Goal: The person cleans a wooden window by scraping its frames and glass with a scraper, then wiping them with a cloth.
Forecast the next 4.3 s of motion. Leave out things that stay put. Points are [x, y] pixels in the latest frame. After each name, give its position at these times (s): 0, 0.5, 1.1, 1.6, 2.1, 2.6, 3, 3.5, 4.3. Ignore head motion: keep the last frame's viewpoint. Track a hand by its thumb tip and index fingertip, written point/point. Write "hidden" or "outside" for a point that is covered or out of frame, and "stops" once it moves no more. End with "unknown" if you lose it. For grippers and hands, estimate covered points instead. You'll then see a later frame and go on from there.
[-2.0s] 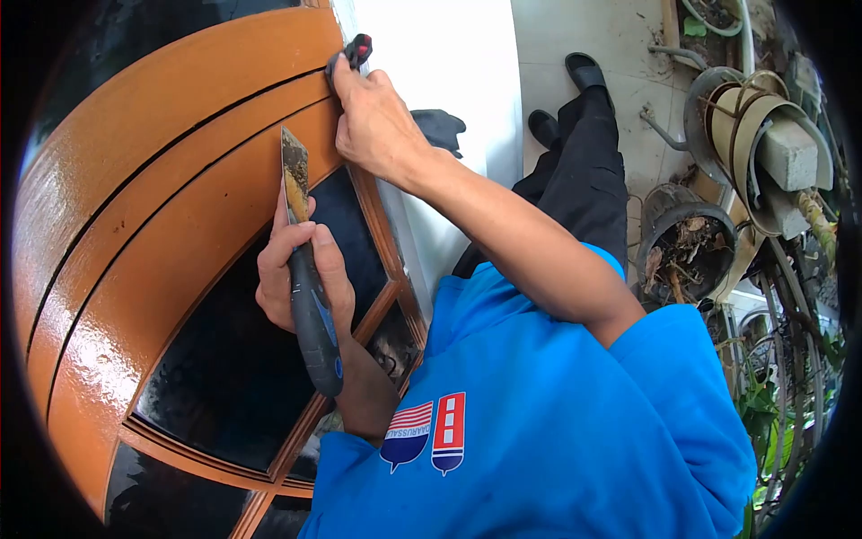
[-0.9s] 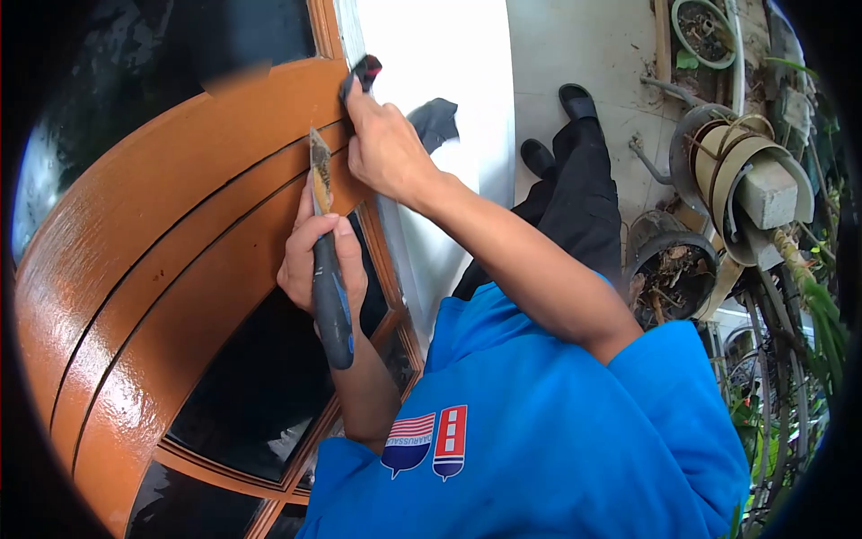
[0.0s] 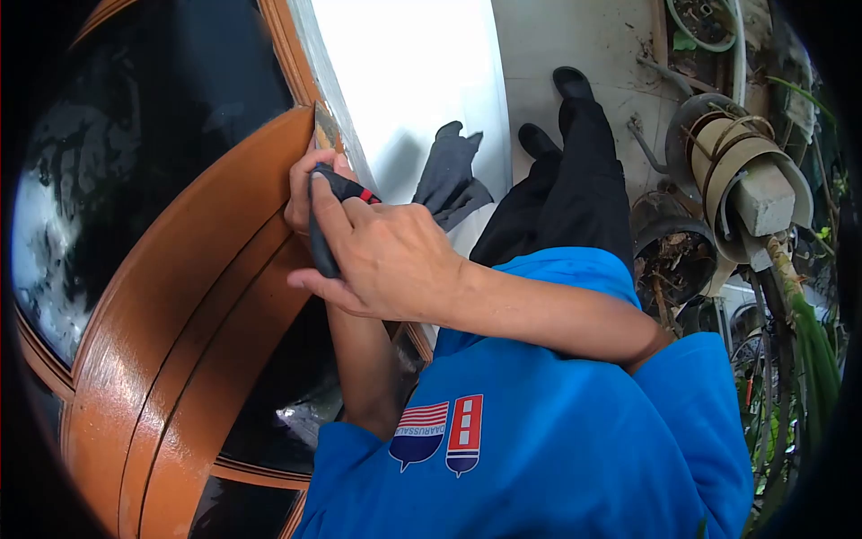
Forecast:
scraper with black and blue handle: [323, 182] [313, 141] [321, 121] [319, 121] [321, 118] [318, 114] [317, 115] [320, 110] [319, 107]
dark gray cloth with red trim: [444, 182] [443, 149] [442, 130] [446, 132] [448, 130] [443, 122] [446, 128] [447, 118] [455, 116]
left hand: [340, 160]/[335, 159] [307, 175]/[313, 119] [334, 120]/[311, 110] [333, 117]/[309, 104] unknown
right hand: [304, 277]/[328, 181] [296, 222]/[321, 169] [303, 198]/[321, 142] [305, 206]/[319, 143] [310, 202]/[323, 142] [303, 203]/[316, 136] [310, 197]/[322, 138] [318, 195]/[327, 137] [311, 191]/[324, 134]

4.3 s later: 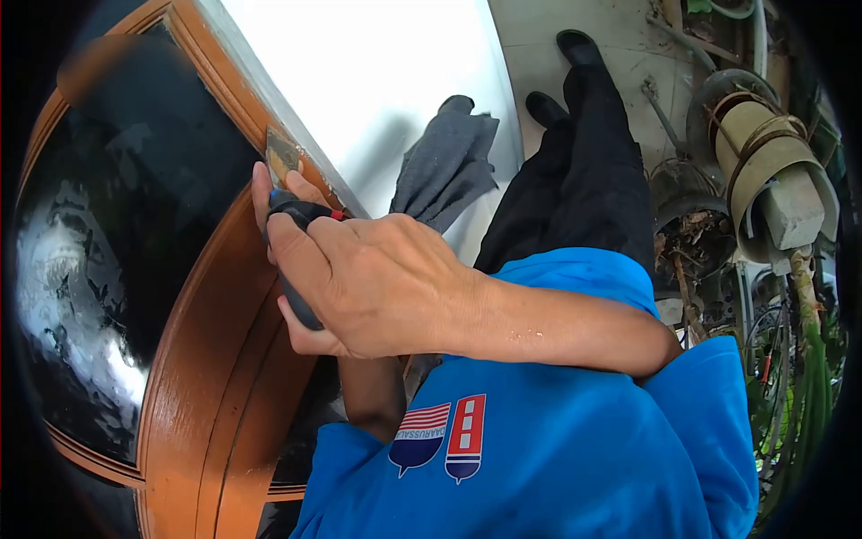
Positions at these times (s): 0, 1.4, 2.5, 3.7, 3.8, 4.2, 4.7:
scraper with black and blue handle: [279, 199] [286, 211] [336, 359] [344, 383] [344, 381] [337, 373] [339, 356]
dark gray cloth with red trim: [440, 172] [447, 182] [425, 195] [427, 217] [404, 241] [448, 228] [399, 248]
right hand: [297, 298]/[293, 231] [310, 295]/[309, 248] [304, 201]/[295, 172] [352, 222]/[332, 189] [327, 198]/[308, 172] [379, 241]/[364, 228] [374, 242]/[369, 218]

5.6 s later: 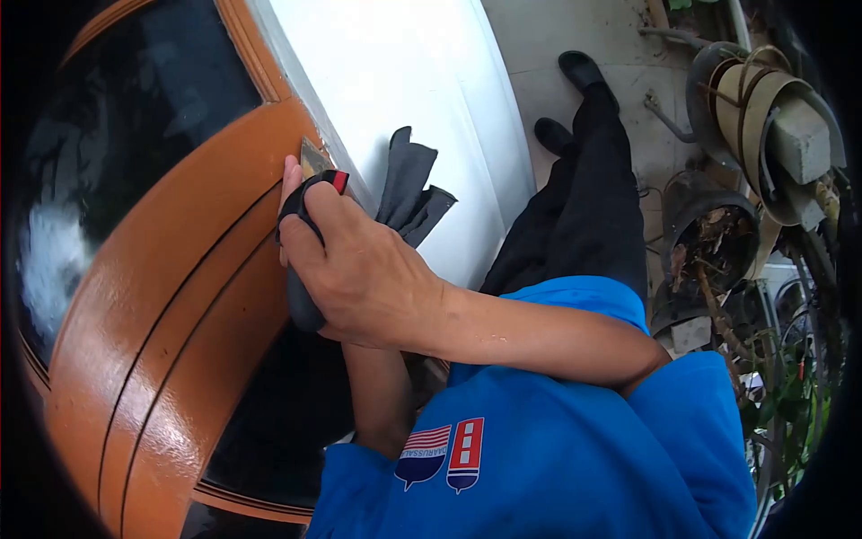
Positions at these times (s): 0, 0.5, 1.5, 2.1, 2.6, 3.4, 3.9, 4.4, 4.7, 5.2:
scraper with black and blue handle: [304, 229] [311, 148] [315, 146] [321, 152] [320, 150] [319, 145] [320, 148] [320, 153] [315, 152] [311, 145]
dark gray cloth with red trim: [404, 195] [397, 172] [410, 163] [419, 166] [418, 162] [415, 153] [425, 157] [422, 161] [416, 161] [410, 152]
left hand: [318, 198]/[297, 170] [307, 182]/[290, 157] [304, 197]/[302, 154] [317, 200]/[315, 151] [325, 192]/[311, 150] [339, 205]/[314, 152] [335, 184]/[312, 153] [332, 187]/[309, 157] [328, 194]/[303, 163] [325, 181]/[300, 155]
right hand: [322, 271]/[310, 238] [292, 234]/[298, 216] [305, 230]/[301, 207] [317, 235]/[310, 208] [310, 232]/[310, 210] [312, 234]/[311, 212] [324, 241]/[316, 208] [323, 245]/[314, 208] [311, 244]/[307, 209] [304, 241]/[298, 210]

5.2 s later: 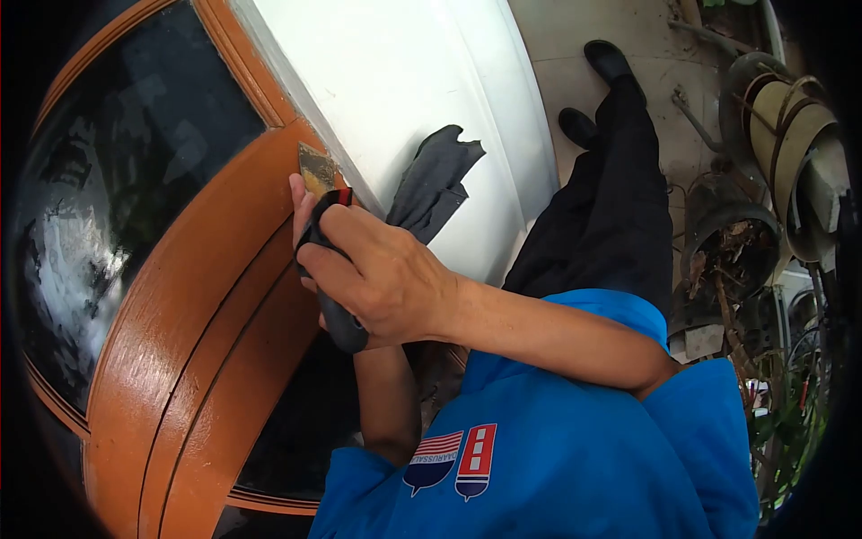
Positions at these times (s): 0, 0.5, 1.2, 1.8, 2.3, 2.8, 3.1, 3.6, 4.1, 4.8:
scraper with black and blue handle: [321, 189] [314, 268] [296, 356] [311, 381] [331, 385] [331, 404] [334, 409] [349, 419] [342, 444] [320, 454]
dark gray cloth with red trim: [427, 193] [414, 227] [437, 215] [435, 229] [434, 185] [421, 194] [450, 222] [442, 216] [411, 217] [357, 264]
left hand: [338, 228]/[310, 198] [321, 231]/[291, 218] [295, 317]/[267, 327] [308, 343]/[283, 352] [327, 350]/[303, 356] [325, 372]/[304, 381] [328, 380]/[309, 387] [342, 391]/[322, 398] [332, 417]/[315, 425] [306, 425]/[289, 433]
right hand: [322, 288]/[313, 262] [376, 275]/[368, 201] [359, 214]/[344, 193] [348, 218]/[335, 158] [355, 211]/[343, 154] [363, 240]/[356, 175] [360, 224]/[349, 168] [369, 240]/[361, 180] [330, 217]/[296, 148] [300, 289]/[234, 238]

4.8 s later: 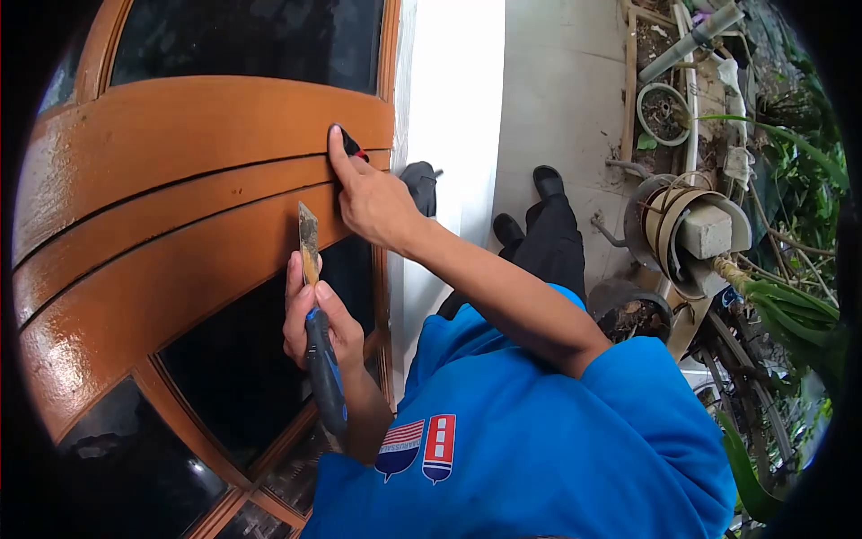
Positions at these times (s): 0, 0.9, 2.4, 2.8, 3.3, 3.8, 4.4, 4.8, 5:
scraper with black and blue handle: [317, 323] [314, 333] [477, 145] [447, 78] outside outside [403, 34] [350, 11] outside
dark gray cloth with red trim: [415, 186] [389, 128] [523, 82] [486, 37] outside outside [466, 64] outside [392, 57]
left hand: [320, 284]/[304, 281] [312, 294]/[292, 296] [486, 141]/[480, 124] [467, 71]/[445, 52] outside [482, 5]/outside [418, 27]/[407, 18] [386, 19]/outside [355, 7]/outside
right hand: [351, 193]/[344, 127] [307, 192]/[288, 114] [528, 78]/[513, 52] [504, 25]/outside outside outside [466, 55]/[461, 59] [413, 2]/outside [398, 74]/[394, 60]

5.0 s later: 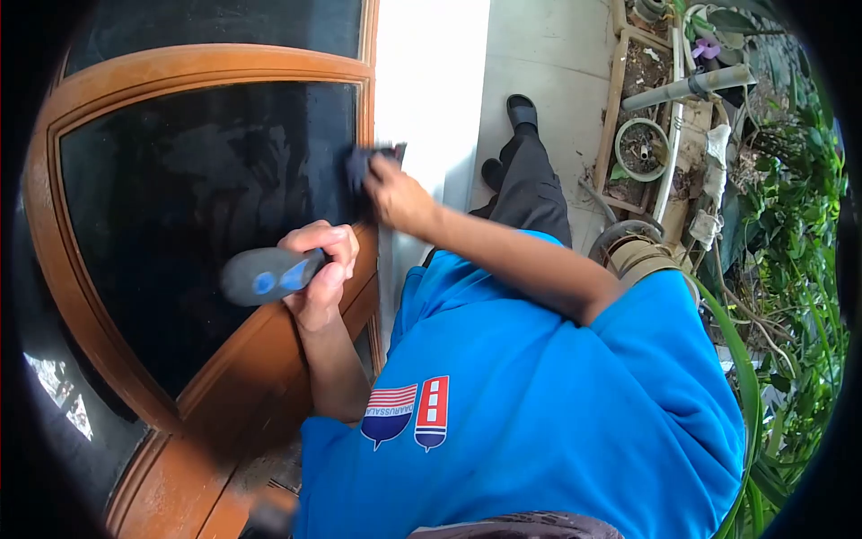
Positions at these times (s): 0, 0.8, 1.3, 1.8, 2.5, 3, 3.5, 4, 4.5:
scraper with black and blue handle: [290, 272] [288, 258] [279, 321] [282, 411] [269, 479] [252, 435] [253, 418] [267, 443] [268, 348]
dark gray cloth with red trim: [364, 172] [373, 91] [365, 92] [182, 112] [177, 317] [337, 151] [338, 166] [183, 240] [361, 145]
left hand: [332, 271]/[332, 223] [336, 270]/[336, 218] [333, 318]/[343, 295] [344, 393]/[353, 390] [334, 455]/[349, 474] [319, 406]/[327, 421] [324, 386]/[331, 402] [335, 433]/[353, 424] [328, 345]/[338, 318]
right hand: [371, 194]/[366, 176] [369, 123]/[375, 95] [369, 126]/[365, 113] [199, 176]/[177, 145] [231, 328]/[200, 332] [337, 165]/[333, 154] [348, 197]/[326, 183] [234, 272]/[192, 283] [349, 185]/[354, 165]

